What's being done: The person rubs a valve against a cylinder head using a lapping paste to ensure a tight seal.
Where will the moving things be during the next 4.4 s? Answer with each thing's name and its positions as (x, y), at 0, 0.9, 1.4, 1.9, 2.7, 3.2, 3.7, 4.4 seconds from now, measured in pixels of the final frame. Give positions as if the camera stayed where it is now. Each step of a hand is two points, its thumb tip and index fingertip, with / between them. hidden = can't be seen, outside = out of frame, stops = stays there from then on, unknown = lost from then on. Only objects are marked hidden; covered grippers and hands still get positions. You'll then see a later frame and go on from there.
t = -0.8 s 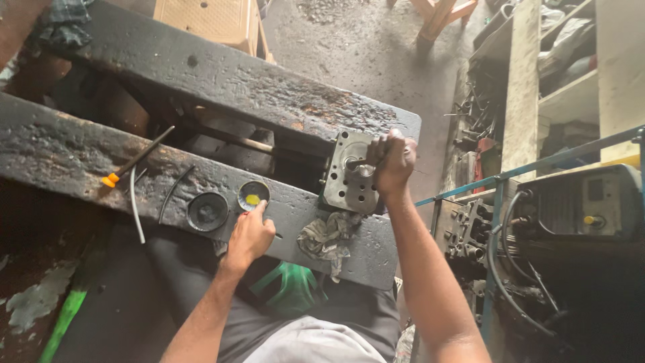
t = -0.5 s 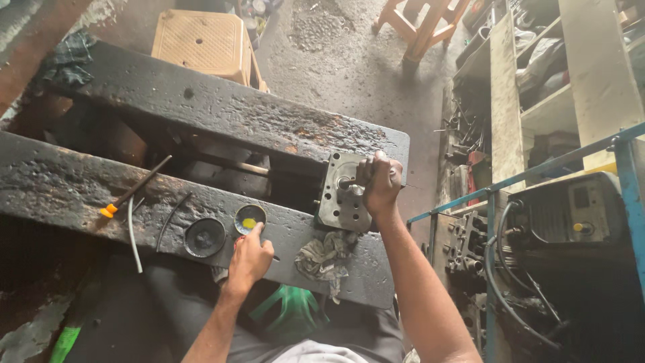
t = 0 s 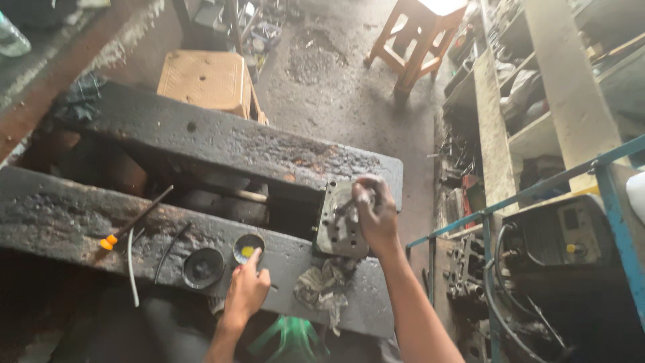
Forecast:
left hand: (261, 271)/(255, 250) (307, 252)/(306, 213) (320, 228)/(327, 200) (323, 230)/(333, 200) (317, 230)/(325, 200) (335, 300)/(329, 290) (331, 302)/(323, 282) (358, 169)/(369, 148)
right hand: (357, 191)/(357, 186) (352, 208)/(348, 202) (345, 200)/(351, 195) (355, 195)/(351, 186) (350, 204)/(347, 197) (346, 174)/(346, 199) (365, 185)/(369, 210) (376, 192)/(368, 184)

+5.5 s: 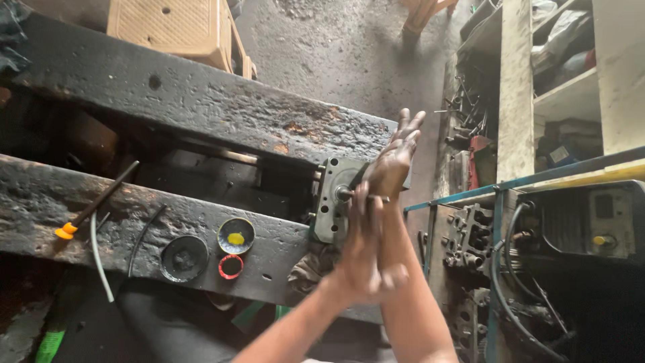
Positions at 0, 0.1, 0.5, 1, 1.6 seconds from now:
metal valve with lapping rod: (359, 196) (362, 197) (362, 198) (352, 198) (340, 198)
left hand: (391, 233)/(364, 180) (370, 176)/(360, 132) (356, 184)/(351, 147) (358, 167)/(347, 128) (277, 244)/(264, 217)
right hand: (402, 145)/(394, 120) (380, 170)/(375, 141) (374, 164)/(384, 142) (362, 171)/(355, 143) (367, 170)/(350, 193)

